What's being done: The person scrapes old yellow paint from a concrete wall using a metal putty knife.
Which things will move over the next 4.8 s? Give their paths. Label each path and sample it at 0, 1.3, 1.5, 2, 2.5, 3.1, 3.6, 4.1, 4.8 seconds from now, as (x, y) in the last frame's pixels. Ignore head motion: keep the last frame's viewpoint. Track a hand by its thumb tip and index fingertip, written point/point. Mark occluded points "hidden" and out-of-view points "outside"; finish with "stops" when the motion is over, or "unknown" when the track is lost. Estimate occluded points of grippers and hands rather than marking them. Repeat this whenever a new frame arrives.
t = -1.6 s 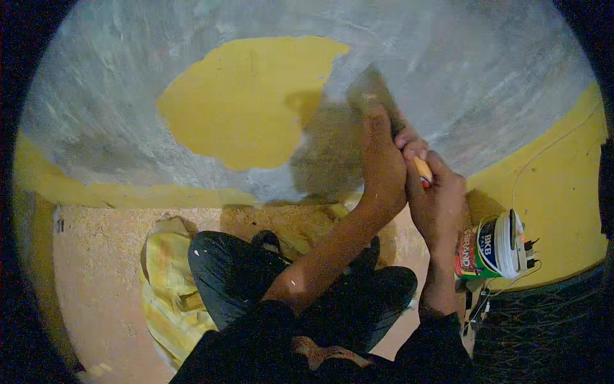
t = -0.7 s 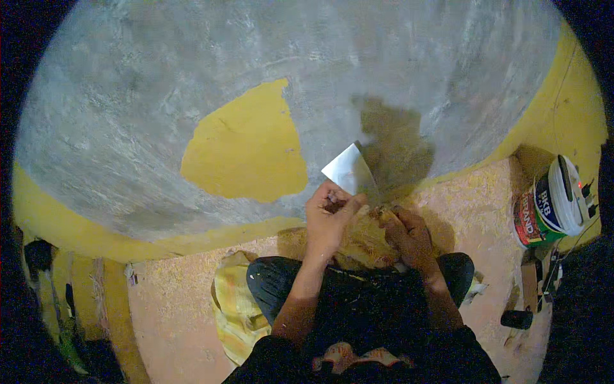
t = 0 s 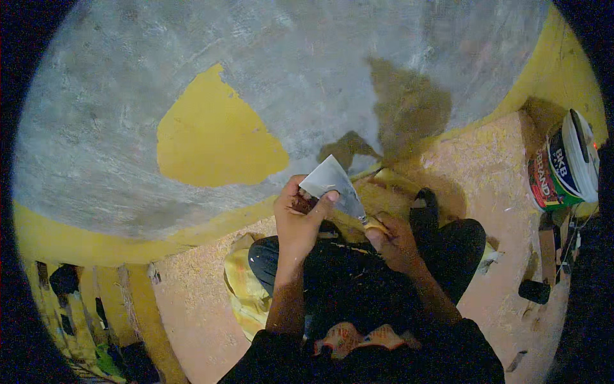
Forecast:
metal putty knife with wooden handle: (347, 201) (367, 210) (367, 211) (352, 216) (354, 214) (380, 225) (360, 207) (344, 216) (363, 215)
left hand: (329, 186)/(322, 186) (348, 210)/(339, 204) (349, 206)/(338, 204) (319, 192)/(323, 204) (349, 211)/(344, 202) (260, 184)/(265, 188) (363, 224)/(361, 216) (350, 224)/(346, 216) (358, 228)/(356, 223)
right hand: (366, 233)/(368, 225) (379, 239)/(377, 240) (378, 239)/(379, 244) (365, 242)/(367, 241) (368, 239)/(364, 245) (394, 247)/(391, 253) (373, 232)/(369, 240) (361, 246)/(363, 245) (372, 244)/(369, 242)

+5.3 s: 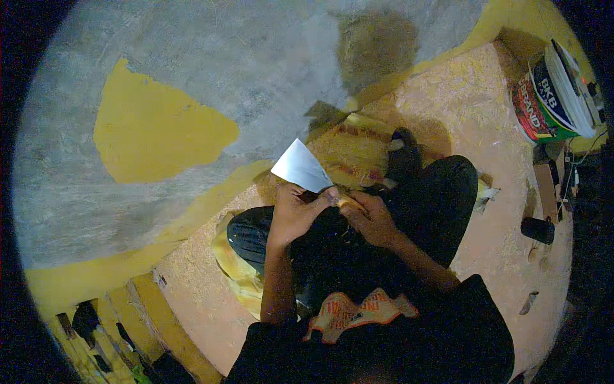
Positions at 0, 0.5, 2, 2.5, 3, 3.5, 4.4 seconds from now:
metal putty knife with wooden handle: (319, 180) (318, 178) (326, 180) (330, 179) (326, 185) (316, 193) (324, 157)
left hand: (333, 193)/(330, 191) (325, 193)/(325, 189) (309, 150)/(294, 150) (338, 178)/(305, 142) (324, 164)/(294, 151) (286, 151)/(279, 165) (337, 185)/(323, 173)
right hand: (343, 208)/(342, 207) (342, 203)/(342, 202) (348, 210)/(347, 191) (348, 211)/(349, 190) (346, 219)/(350, 204) (340, 226)/(342, 211) (360, 195)/(363, 173)

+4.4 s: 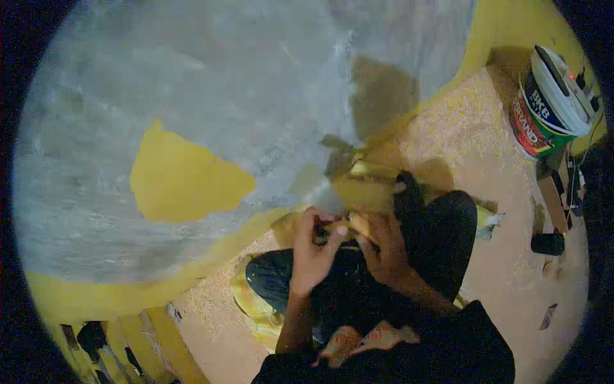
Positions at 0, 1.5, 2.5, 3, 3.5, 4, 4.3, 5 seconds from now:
metal putty knife with wooden handle: (332, 205) (334, 229) (351, 222) (344, 223) (342, 226) (335, 234) (331, 237) (336, 232)
left hand: (344, 229)/(331, 219) (305, 227)/(296, 222) (335, 228)/(322, 229) (313, 219)/(317, 230) (347, 230)/(306, 185) (336, 221)/(304, 202) (320, 216)/(296, 207) (282, 212)/(289, 219)
right hand: (364, 236)/(367, 217) (361, 262)/(365, 243) (366, 255)/(373, 239) (362, 256)/(369, 237) (361, 259)/(368, 242) (354, 264)/(360, 245) (352, 270)/(360, 248) (354, 268)/(364, 249)

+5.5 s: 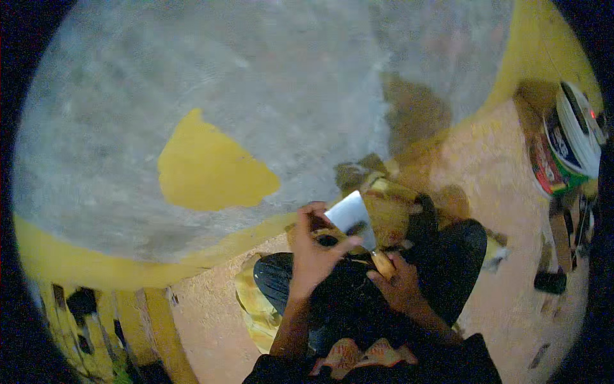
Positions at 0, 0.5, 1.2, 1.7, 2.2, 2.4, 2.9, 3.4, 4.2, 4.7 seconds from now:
metal putty knife with wooden handle: (363, 235) (382, 219) (281, 76) (284, 59) (294, 62) (293, 63) (289, 61) (287, 63) (274, 48) (221, 46)
left hand: (351, 228)/(331, 219) (307, 180)/(314, 187) (291, 167)/(296, 161) (292, 173)/(292, 165) (295, 173)/(294, 166) (307, 175)/(306, 167) (324, 171)/(322, 165) (317, 167)/(316, 162) (321, 165)/(319, 159) (326, 168)/(326, 162)
right hand: (369, 276)/(381, 259) (392, 247)/(396, 242) (308, 96)/(313, 73) (304, 83)/(324, 60) (315, 80)/(330, 66) (315, 80)/(328, 66) (314, 82)/(324, 67) (310, 85)/(322, 67) (299, 58)/(310, 35) (225, 41)/(227, 12)

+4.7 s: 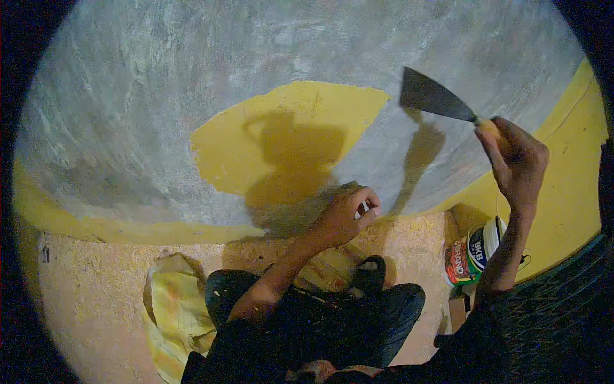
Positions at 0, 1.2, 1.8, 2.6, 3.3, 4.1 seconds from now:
metal putty knife with wooden handle: (456, 108) (448, 100) (393, 179) (465, 100) (445, 91) (430, 94)
left hand: (375, 210)/(371, 206) (361, 200)/(357, 196) (354, 181)/(348, 167) (357, 201)/(355, 182) (360, 203)/(359, 189) (358, 204)/(355, 191)
right hand: (481, 130)/(492, 122) (480, 122)/(492, 113) (444, 183)/(462, 135) (552, 95)/(532, 114) (541, 70)/(523, 96) (527, 69)/(514, 102)

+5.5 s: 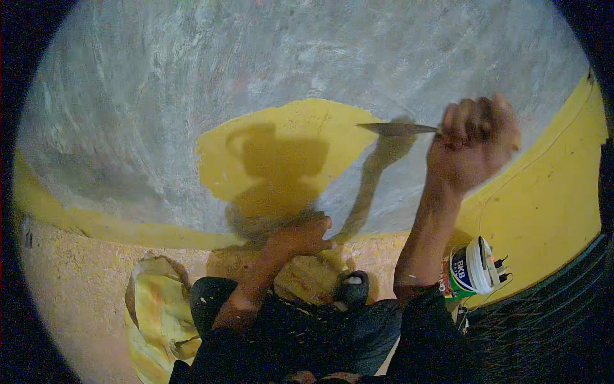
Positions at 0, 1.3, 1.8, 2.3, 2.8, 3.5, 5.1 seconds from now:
metal putty knife with wooden handle: (425, 130) (489, 157) (477, 154) (470, 151) (470, 149) (446, 140) (475, 139)
right hand: (508, 104)/(487, 128) (569, 213)/(551, 223) (564, 197)/(546, 210) (561, 192)/(541, 205) (558, 183)/(537, 190) (537, 160)/(521, 175) (566, 172)/(542, 183)

